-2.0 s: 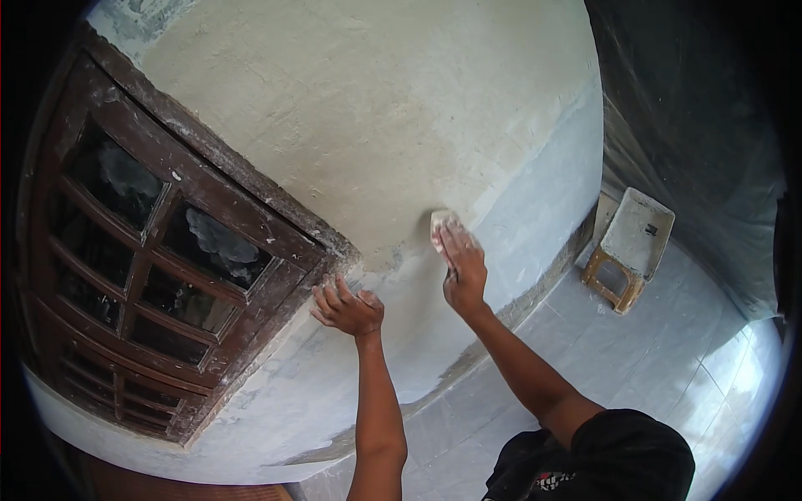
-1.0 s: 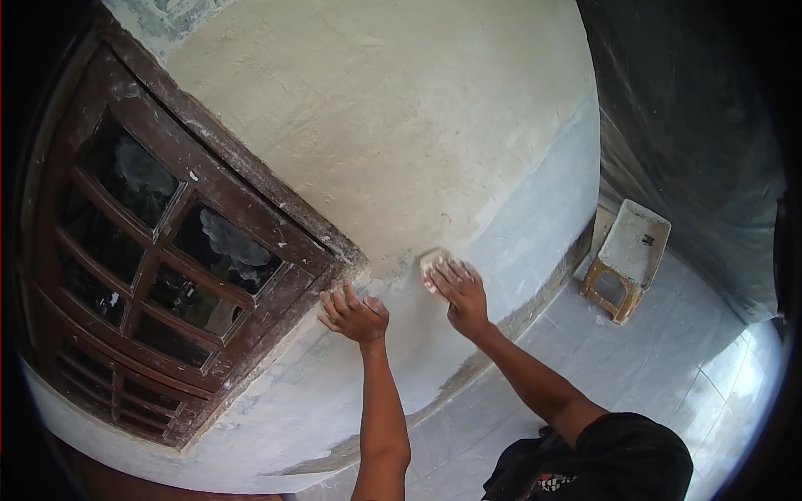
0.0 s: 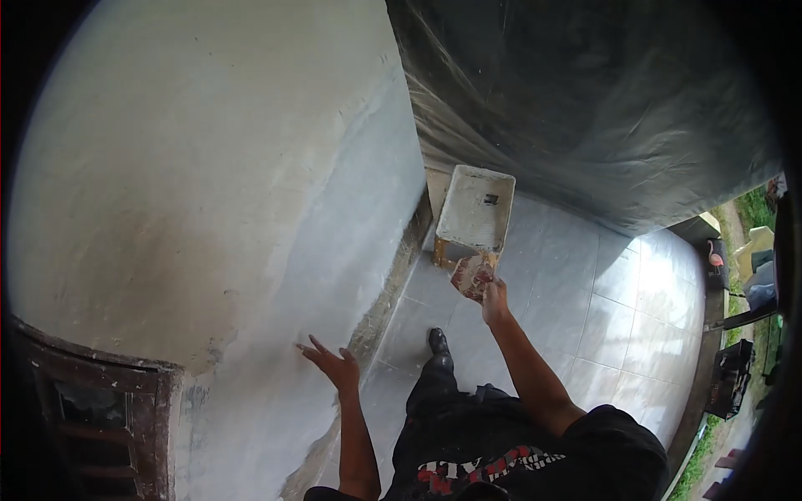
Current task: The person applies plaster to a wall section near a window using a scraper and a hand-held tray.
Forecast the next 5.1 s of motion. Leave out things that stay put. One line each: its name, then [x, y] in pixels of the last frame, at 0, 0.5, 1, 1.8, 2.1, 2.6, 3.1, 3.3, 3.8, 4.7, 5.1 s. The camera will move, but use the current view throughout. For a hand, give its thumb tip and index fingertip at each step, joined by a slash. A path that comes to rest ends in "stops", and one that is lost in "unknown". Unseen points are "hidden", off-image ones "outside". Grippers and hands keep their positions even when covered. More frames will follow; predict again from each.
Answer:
plaster-covered reddish scraper pad: [471, 277] [483, 267] [501, 220] [494, 183] stops
left hand: [342, 349]/[307, 336] [418, 271]/[415, 268] [452, 227]/[451, 225] [464, 185]/[454, 169] stops
right hand: [484, 280]/[476, 263] [490, 269]/[494, 252] [506, 224]/[506, 218] [493, 194]/[494, 179] [493, 198]/[491, 185] [494, 193]/[499, 189] [493, 192]/[501, 190] [492, 194]/[499, 192] [492, 189]/[500, 191] stops

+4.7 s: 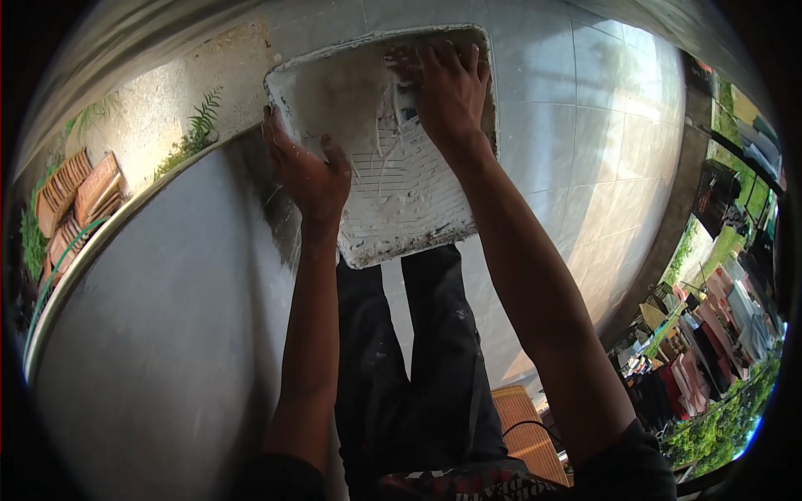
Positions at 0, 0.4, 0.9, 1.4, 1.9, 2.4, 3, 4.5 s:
plaster-covered reddish scraper pad: [409, 65] [415, 69] [436, 63] [431, 60] [423, 58] [419, 71] [426, 65] [406, 110]
white plastic plaster tray: [383, 145] [387, 144] [392, 146] [392, 141] [413, 142] [422, 148] [415, 142] [407, 140]
left hand: [325, 138]/[275, 110] [327, 137]/[274, 109] [387, 49]/[372, 18] [416, 43]/[429, 37] [403, 50]/[400, 52] [400, 54]/[389, 55] [412, 63]/[404, 57] [408, 43]/[409, 34]
right hand: [422, 83]/[418, 57] [431, 91]/[426, 61] [439, 96]/[447, 70] [426, 84]/[452, 57] [424, 75]/[434, 51] [422, 91]/[415, 69] [432, 84]/[442, 55] [414, 128]/[403, 101]

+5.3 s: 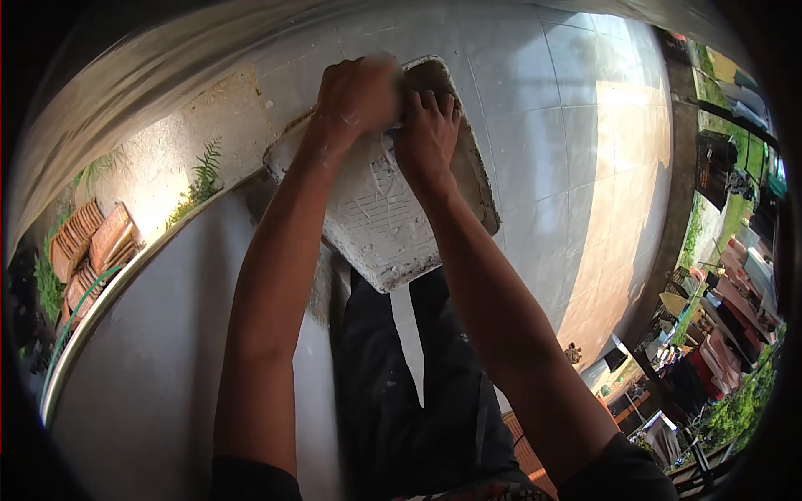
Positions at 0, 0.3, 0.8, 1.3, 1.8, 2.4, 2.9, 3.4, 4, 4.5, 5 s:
plaster-covered reddish scraper pad: [403, 110] [396, 150] [389, 143] [377, 131] [370, 117] [393, 117] [374, 117] [375, 133] [392, 162] [466, 247] outside
white plastic plaster tray: [386, 175] [386, 177] [368, 182] [365, 172] [360, 164] [354, 163] [361, 161] [359, 163] [364, 168] stops
left hand: [382, 89]/[388, 62] [372, 94]/[380, 69] [379, 82]/[400, 65] [372, 61]/[393, 41] [363, 54]/[377, 34] [277, 147]/[221, 129] [303, 174]/[247, 160] [305, 175]/[251, 159] [311, 176]/[244, 161] [388, 336]/[282, 340] outside
right hand: [406, 127]/[403, 98] [405, 157]/[396, 138] [395, 148]/[387, 132] [385, 133]/[380, 114] [381, 121]/[370, 103] [412, 107]/[388, 107] [391, 119]/[367, 108] [392, 132]/[363, 118] [407, 167]/[381, 148] [503, 238]/[464, 228] outside

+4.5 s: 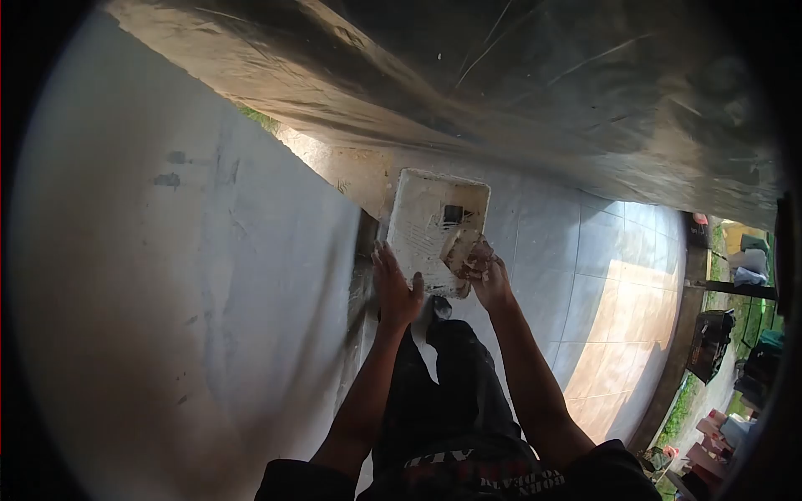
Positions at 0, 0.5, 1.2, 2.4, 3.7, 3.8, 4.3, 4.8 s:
plaster-covered reddish scraper pad: [466, 254] [389, 350] outside outside outside outside outside outside
left hand: [420, 277]/[382, 247] [376, 400]/[317, 389] outside outside unknown
right hand: [481, 255]/[468, 247] [400, 334]/[369, 326] outside outside outside outside outside outside

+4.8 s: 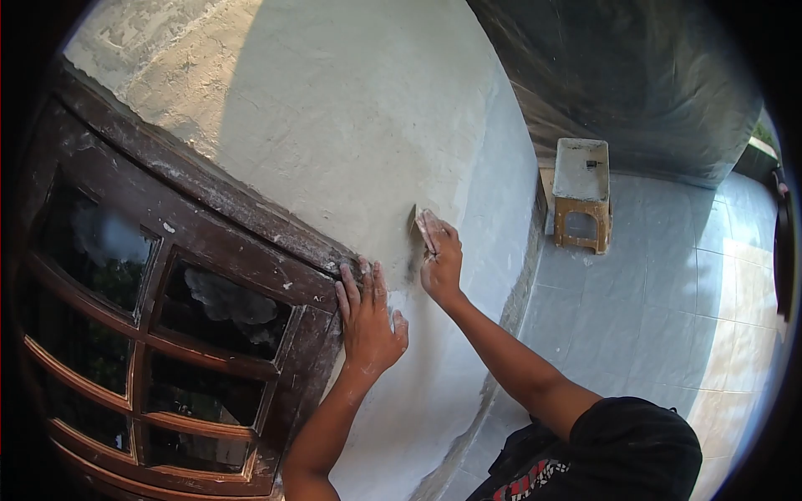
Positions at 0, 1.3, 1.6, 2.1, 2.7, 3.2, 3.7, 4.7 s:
plaster-covered reddish scraper pad: [427, 230] [439, 261] [423, 341] [419, 324] [415, 351] [406, 319] [438, 221] [428, 332]
right hand: [434, 251]/[427, 216] [441, 280]/[436, 246] [429, 348]/[421, 326] [415, 337]/[409, 312] [416, 356]/[411, 339] [404, 337]/[397, 317] [439, 237]/[435, 206] [430, 338]/[416, 328]

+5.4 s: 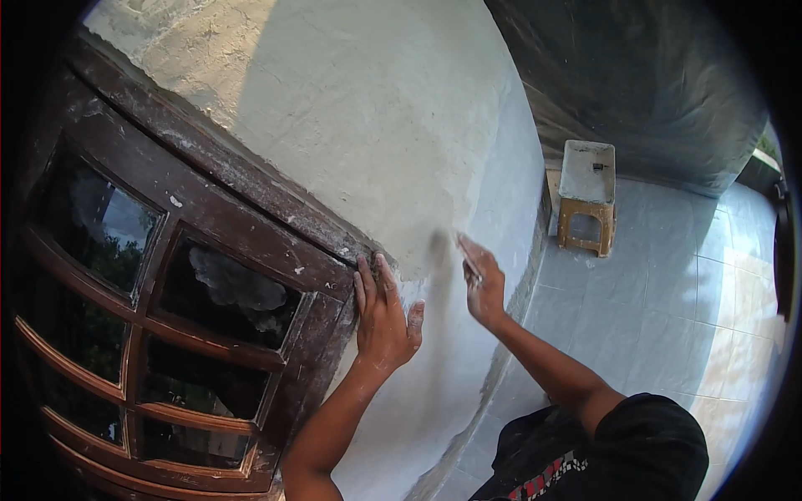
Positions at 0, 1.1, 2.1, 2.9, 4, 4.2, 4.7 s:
plaster-covered reddish scraper pad: [467, 257] [424, 302] [447, 273] [419, 311] [424, 292] [431, 369] [422, 370]
left hand: [416, 303]/[376, 258] [436, 306]/[379, 252] [430, 309]/[379, 254] [427, 313]/[375, 255] stops
right hand: [466, 263]/[460, 241] [406, 323]/[411, 295] [452, 288]/[436, 266] [419, 333]/[412, 309] [424, 310]/[418, 281] [436, 370]/[419, 353] [421, 380]/[408, 364]

